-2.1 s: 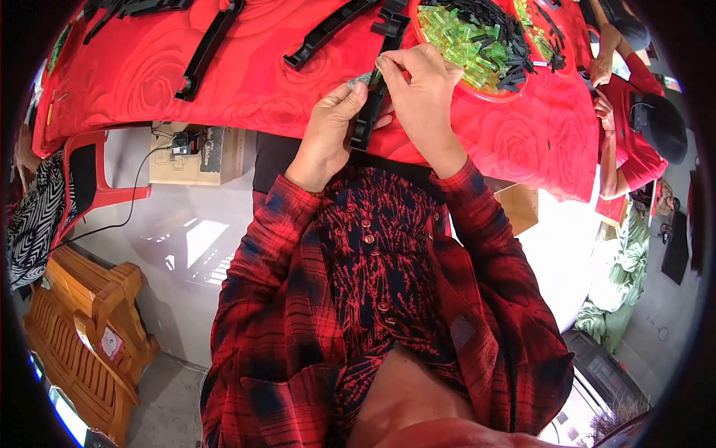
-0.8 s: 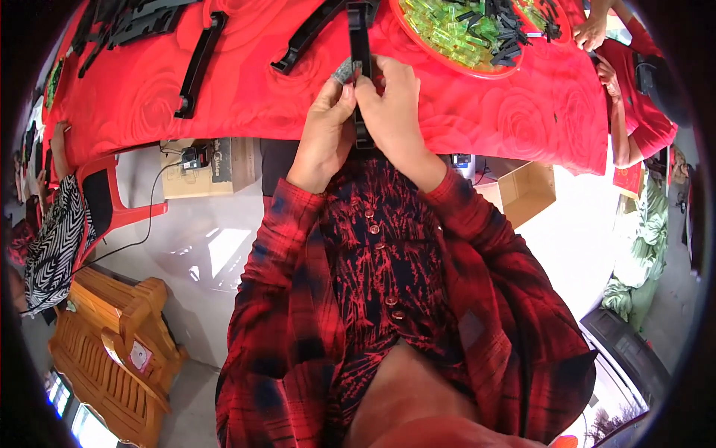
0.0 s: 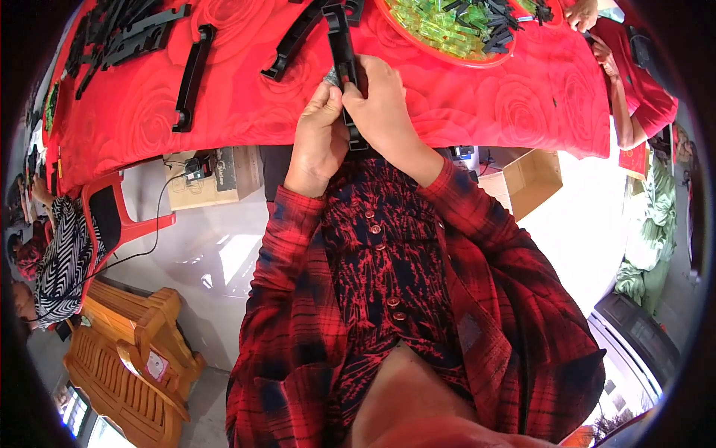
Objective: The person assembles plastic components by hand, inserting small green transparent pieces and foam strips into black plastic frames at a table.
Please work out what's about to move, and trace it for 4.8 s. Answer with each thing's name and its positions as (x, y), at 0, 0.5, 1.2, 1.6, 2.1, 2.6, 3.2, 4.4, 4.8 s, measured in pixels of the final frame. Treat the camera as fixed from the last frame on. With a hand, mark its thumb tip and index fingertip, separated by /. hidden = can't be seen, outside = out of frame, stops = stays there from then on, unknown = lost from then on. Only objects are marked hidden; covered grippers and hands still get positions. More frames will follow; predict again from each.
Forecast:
long black plastic frame: (346, 72) (347, 72) (343, 71) (352, 77) (356, 74) (348, 71) (354, 68) (362, 105) (361, 101)
small green transparent vial: (345, 72) (344, 73) hidden hidden (350, 75) (344, 69) (349, 68) (361, 99) (360, 97)
left hand: (331, 87)/(345, 71) (338, 91)/(345, 73) (341, 95)/(340, 74) (338, 86)/(349, 67) (332, 82)/(353, 60) (326, 75)/(354, 61) (336, 81)/(350, 68) (344, 99)/(364, 99) (347, 97)/(368, 97)
right hand: (345, 83)/(356, 61) (350, 83)/(354, 66) (341, 82)/(353, 67) (351, 55)/(364, 64) (414, 35)/(371, 50) (416, 34)/(386, 27) (351, 81)/(366, 36) (413, 67)/(392, 33) (379, 83)/(389, 39)

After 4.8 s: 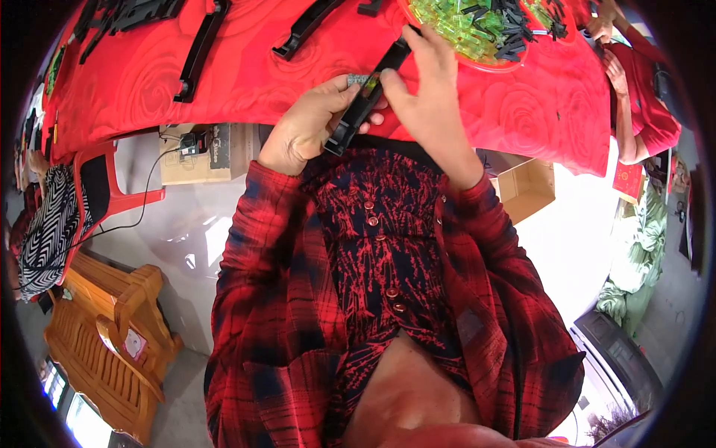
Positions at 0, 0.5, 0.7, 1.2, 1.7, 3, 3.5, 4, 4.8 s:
long black plastic frame: (370, 91) (361, 88) (375, 80) (362, 71) (363, 62) (369, 69) (372, 68) (369, 73) (380, 83)
small green transparent vial: (369, 86) (358, 86) hidden hidden hidden (366, 68) (369, 66) (365, 73) (377, 82)
small black foam strip: hidden hidden hidden hidden hidden hidden hidden (393, 46) (387, 61)
left hand: (356, 85)/(377, 87) (342, 86)/(365, 91) (359, 90)/(376, 78) (351, 91)/(364, 76) (349, 82)/(361, 70) (353, 70)/(372, 65) (355, 69)/(376, 65) (347, 70)/(375, 73) (359, 83)/(384, 77)
right hand: (390, 75)/(407, 33) (407, 72)/(418, 48) (378, 86)/(384, 61) (366, 73)/(376, 65) (364, 66)/(379, 53) outside outside (402, 40)/(392, 41) (404, 49)/(397, 43)

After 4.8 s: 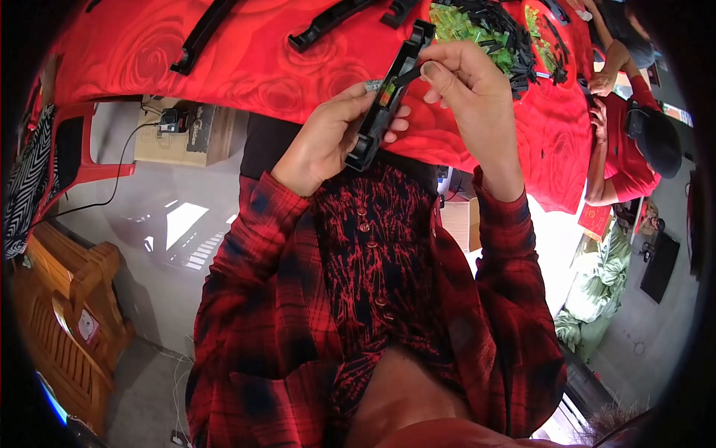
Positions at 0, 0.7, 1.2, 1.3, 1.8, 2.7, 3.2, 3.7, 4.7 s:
small black foam strip: (408, 76) (393, 86) (390, 93) (390, 94) (393, 96) hidden hidden hidden hidden
left hand: (369, 90)/(394, 90) (374, 95)/(397, 94) (375, 98)/(399, 97) (376, 98)/(399, 98) (391, 104)/(400, 105) (380, 106)/(390, 112) (384, 109)/(391, 114) (391, 108)/(396, 110) (396, 106)/(388, 118)
right hand: (428, 68)/(422, 60) (404, 81)/(407, 79) (402, 83)/(404, 84) (402, 83)/(405, 84) (401, 88)/(402, 91) (422, 93)/(427, 70) (414, 89)/(423, 66) (411, 95)/(426, 72) (407, 107)/(424, 84)

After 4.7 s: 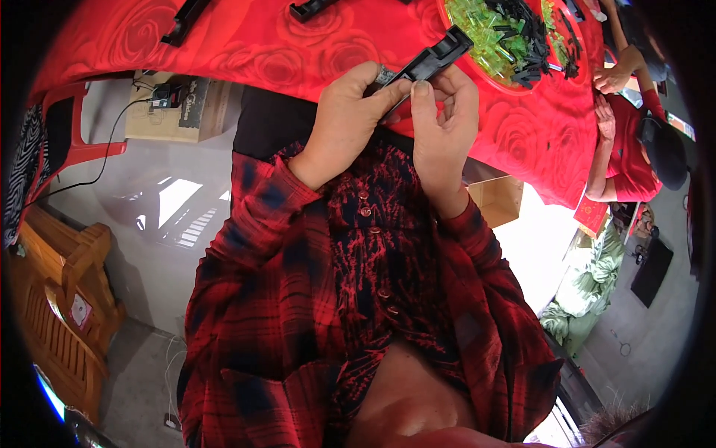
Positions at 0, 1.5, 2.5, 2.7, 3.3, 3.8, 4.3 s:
long black plastic frame: (408, 75) (412, 73) (386, 43) (377, 51) (373, 43) (393, 62) (400, 69)
left hand: (403, 83)/(394, 96) (405, 81)/(410, 86) (328, 17)/outside (373, 51)/(372, 42) (371, 54)/(372, 61) (392, 72)/(391, 81) (393, 73)/(389, 80)
right hand: (416, 84)/(434, 62) (425, 72)/(446, 51) (414, 106)/(422, 82) (401, 107)/(410, 80) (397, 104)/(397, 78) (472, 2)/outside (495, 30)/outside

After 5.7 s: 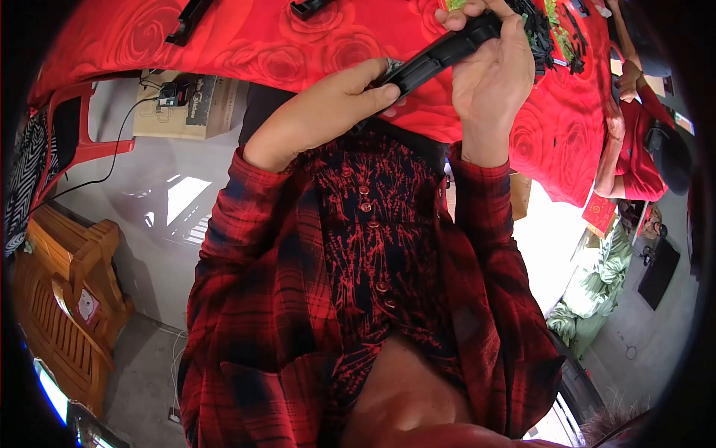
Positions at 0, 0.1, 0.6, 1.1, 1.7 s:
long black plastic frame: (415, 71) (417, 69) (425, 63) (389, 59) (378, 24)
left hand: (399, 93)/(405, 85) (402, 87)/(398, 83) (402, 77)/(392, 82) (363, 53)/(365, 36) (363, 24)/(383, 28)
right hand: (527, 20)/outside (530, 22)/outside (545, 42)/outside (447, 83)/(445, 54) (395, 102)/(417, 76)

